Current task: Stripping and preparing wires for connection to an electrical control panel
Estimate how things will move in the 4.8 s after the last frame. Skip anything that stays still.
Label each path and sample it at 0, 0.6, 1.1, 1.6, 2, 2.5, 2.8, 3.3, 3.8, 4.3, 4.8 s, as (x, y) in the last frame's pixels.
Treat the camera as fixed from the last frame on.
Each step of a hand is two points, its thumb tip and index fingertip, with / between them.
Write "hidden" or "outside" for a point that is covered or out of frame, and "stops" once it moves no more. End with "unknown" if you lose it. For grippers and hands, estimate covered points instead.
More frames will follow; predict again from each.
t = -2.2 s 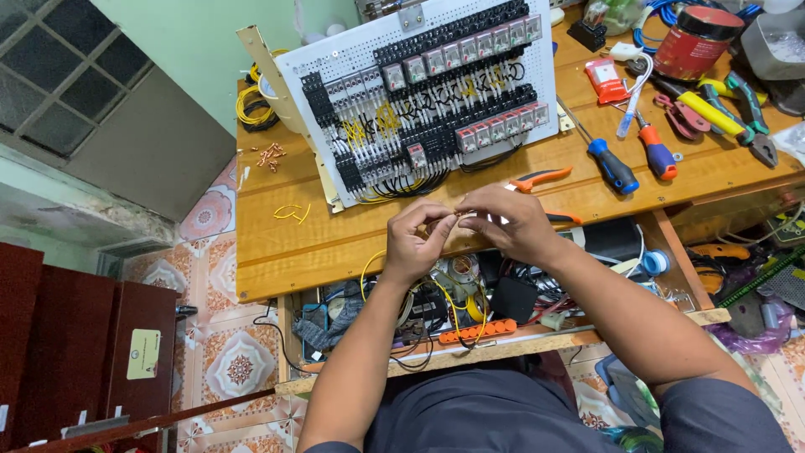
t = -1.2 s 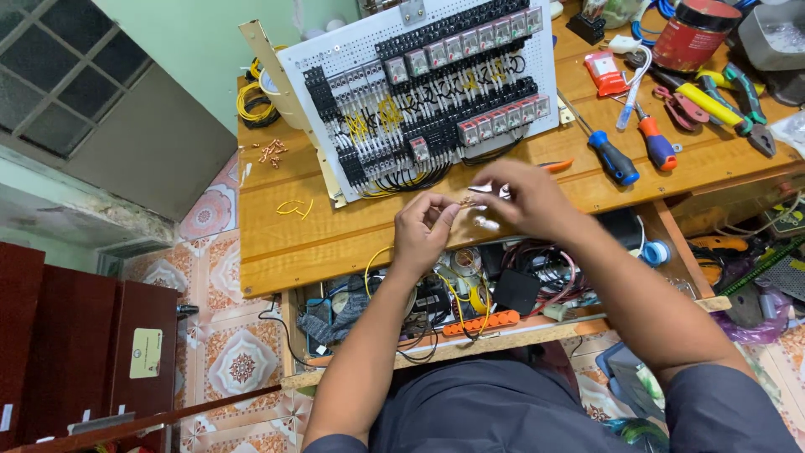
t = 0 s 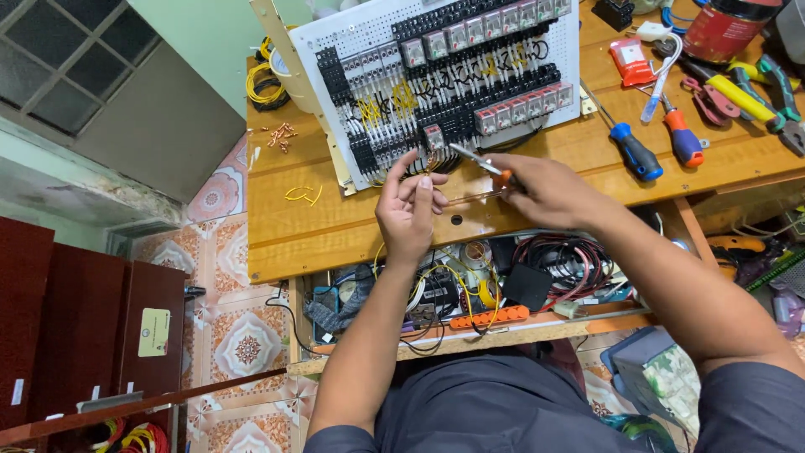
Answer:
orange-handled snips: (503, 175) (479, 191) (486, 195) (493, 195) (507, 211) (497, 224) (509, 210) (494, 202) (489, 201) (531, 182) (550, 196)
long yellow wire: (450, 271) (450, 270) (452, 268) (453, 268) (453, 270) (449, 268) (444, 268) (358, 273) (364, 263) (417, 252) (456, 268)
small twisted copper bundle: (434, 165) (438, 169) (441, 169) (445, 170) (449, 184) hidden hidden hidden hidden hidden hidden
left hand: (427, 180)/(415, 152) (432, 186)/(422, 159) (435, 189)/(426, 159) (438, 191)/(431, 160) (441, 201)/(443, 174) (436, 213)/(443, 193) (397, 186)/(399, 160) (234, 132)/(240, 119) (262, 128)/(267, 122) (380, 158)/(378, 125) (496, 209)/(501, 161)
right hand: (510, 196)/(485, 160) (489, 210)/(466, 176) (493, 217)/(467, 182) (494, 218)/(469, 187) (487, 231)/(460, 205) (485, 240)/(452, 218) (494, 228)/(477, 213) (499, 211)/(480, 186) (498, 215)/(473, 186) (486, 209)/(489, 172) (491, 207)/(498, 172)

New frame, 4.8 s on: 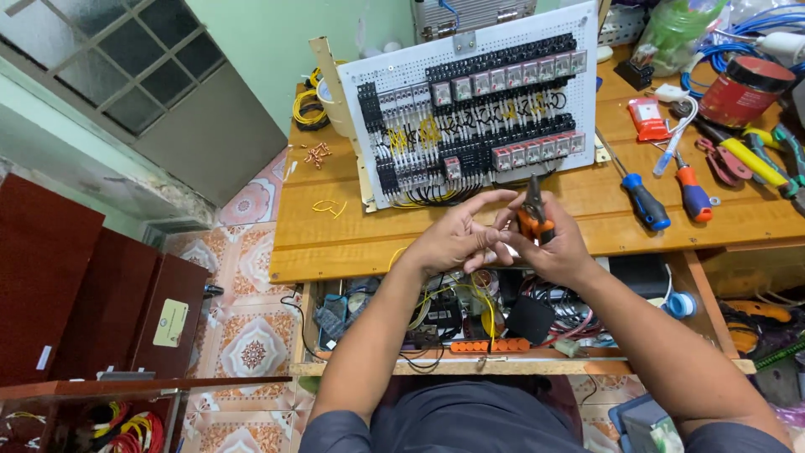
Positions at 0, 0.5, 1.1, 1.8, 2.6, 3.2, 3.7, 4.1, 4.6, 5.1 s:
orange-handled snips: (535, 216) (524, 218) (552, 187) (512, 216) (508, 225) (501, 223) (499, 230) (516, 220) (514, 228) (501, 231)
long yellow wire: (459, 287) (496, 286) (499, 296) (518, 280) (508, 289) (513, 289) (510, 293) stops
left hand: (502, 236)/(511, 193) (495, 233)/(502, 203) (472, 205)/(478, 204) (473, 204)/(474, 202) (475, 210)/(480, 210) (498, 223)/(463, 236) (488, 222)/(452, 242) (478, 211)/(479, 218) (480, 215)/(485, 229) (497, 226)/(456, 242)
right hand: (498, 234)/(507, 202) (497, 231)/(503, 204) (528, 199)/(532, 176) (507, 233)/(491, 197) (501, 235)/(491, 203) (496, 240)/(482, 208) (492, 248)/(477, 213) (515, 243)/(492, 202) (514, 239)/(495, 208) (495, 248)/(484, 212)

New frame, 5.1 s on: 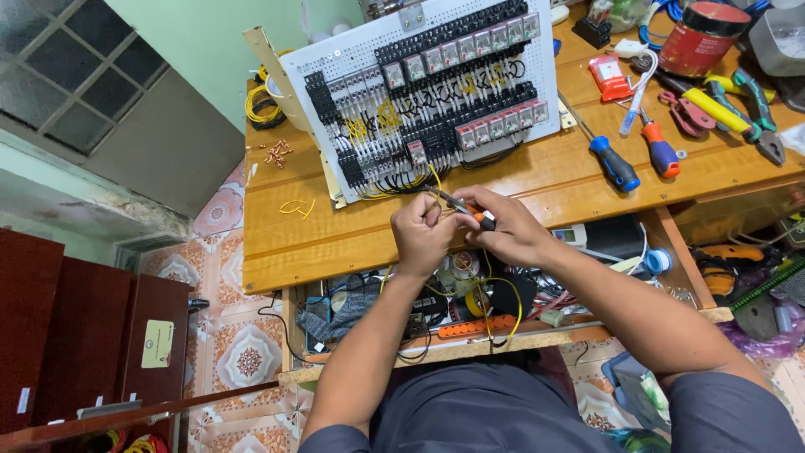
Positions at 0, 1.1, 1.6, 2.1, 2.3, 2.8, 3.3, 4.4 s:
orange-handled snips: (474, 214) (482, 202) (475, 206) (472, 209) (472, 209) (505, 170) (489, 196) (485, 197)
left hand: (469, 210)/(430, 231) (445, 193)/(449, 202) (474, 202)/(440, 217) (468, 203)/(430, 222) (463, 200)/(427, 221) (447, 184)/(441, 200) (434, 186)/(437, 184) (482, 195)/(440, 212)
right hand: (470, 232)/(455, 196) (490, 215)/(469, 184) (467, 227)/(453, 194) (464, 228)/(452, 196) (464, 227)/(453, 195) (505, 193)/(492, 157) (493, 208)/(469, 175) (476, 218)/(457, 188)

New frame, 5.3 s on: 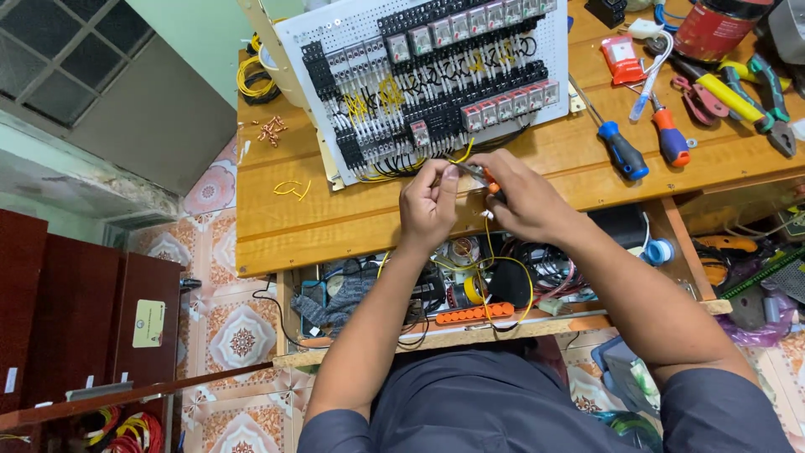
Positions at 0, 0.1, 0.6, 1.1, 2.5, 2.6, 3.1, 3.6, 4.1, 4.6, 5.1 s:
orange-handled snips: (491, 184) (489, 183) (496, 177) (475, 185) (507, 180) (511, 181) (513, 174) stops
long yellow wire: (488, 259) (489, 258) (493, 261) (432, 252) (436, 276) (440, 272) (443, 273) (440, 271) (440, 271) (435, 266) (405, 277)
left hand: (451, 170)/(461, 179) (456, 173)/(463, 179) (482, 177)/(449, 197) (317, 148)/(329, 166) (413, 191)/(419, 187) (427, 190)/(433, 186) (452, 210)/(453, 198) (451, 208)/(449, 201) (449, 207)/(448, 201) (431, 192)/(431, 190) (426, 203)/(426, 205)
right hand: (491, 200)/(469, 160) (488, 200)/(468, 161) (475, 189)/(469, 156) (477, 211)/(452, 191) (496, 202)/(500, 160) (496, 198)/(500, 158) (461, 222)/(458, 207) (459, 218)/(462, 214) (471, 219)/(490, 221) (498, 195)/(503, 200) (360, 192)/(368, 183)

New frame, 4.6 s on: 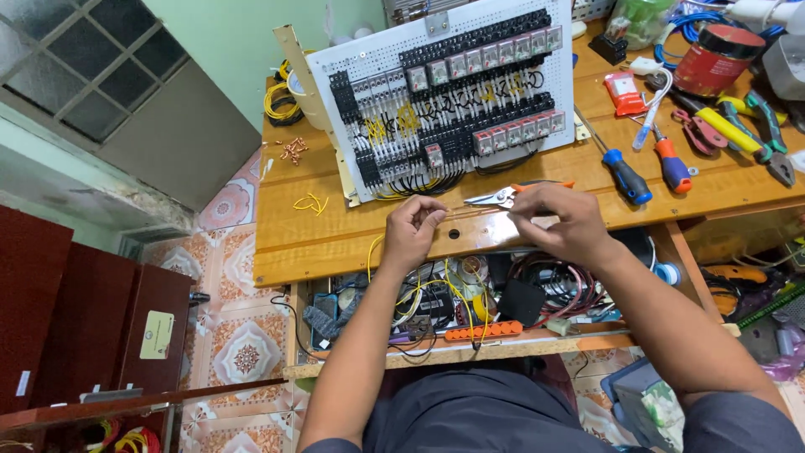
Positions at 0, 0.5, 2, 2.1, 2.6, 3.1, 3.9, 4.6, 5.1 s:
orange-handled snips: (513, 195) (513, 195) (535, 186) (549, 164) (527, 197) (517, 205) (518, 209) (511, 216) (504, 214)
long yellow wire: (445, 282) (415, 293) (487, 272) (488, 270) (501, 268) (506, 266) (507, 272) (503, 263) (506, 266)
left hand: (443, 210)/(443, 208) (437, 222)/(438, 223) (438, 177)/(452, 165) (442, 171)/(449, 159) (463, 177)/(465, 171) (488, 190)/(487, 191) (489, 199)/(493, 203) (504, 207)/(466, 228) (499, 208)/(472, 214)
right hand: (507, 214)/(513, 218) (377, 207)/(385, 199) (531, 199)/(525, 174) (546, 187)/(536, 173) (512, 213)/(506, 176) (505, 215)/(499, 179) (507, 218)/(502, 183) (497, 229)/(489, 196) (495, 227)/(485, 191)

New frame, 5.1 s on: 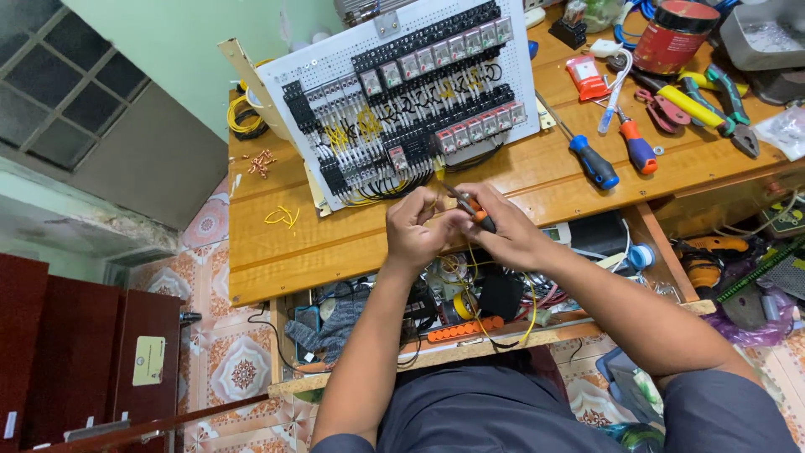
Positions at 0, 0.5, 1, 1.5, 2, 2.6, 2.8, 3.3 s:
orange-handled snips: (473, 210) (488, 205) (485, 209) (508, 177) (488, 204) (487, 207) (485, 205) (480, 206)
left hand: (464, 206)/(438, 214) (447, 197)/(461, 202) (483, 205)/(439, 222) (452, 191)/(442, 210) (449, 198)/(458, 204) (484, 209)/(450, 220) (480, 203)/(444, 222) (475, 204)/(431, 225)
right hand: (465, 224)/(451, 189) (474, 216)/(461, 185) (472, 225)/(455, 189) (497, 196)/(494, 168) (483, 218)/(468, 187) (478, 223)/(463, 188) (472, 224)/(459, 188) (469, 221)/(461, 187)

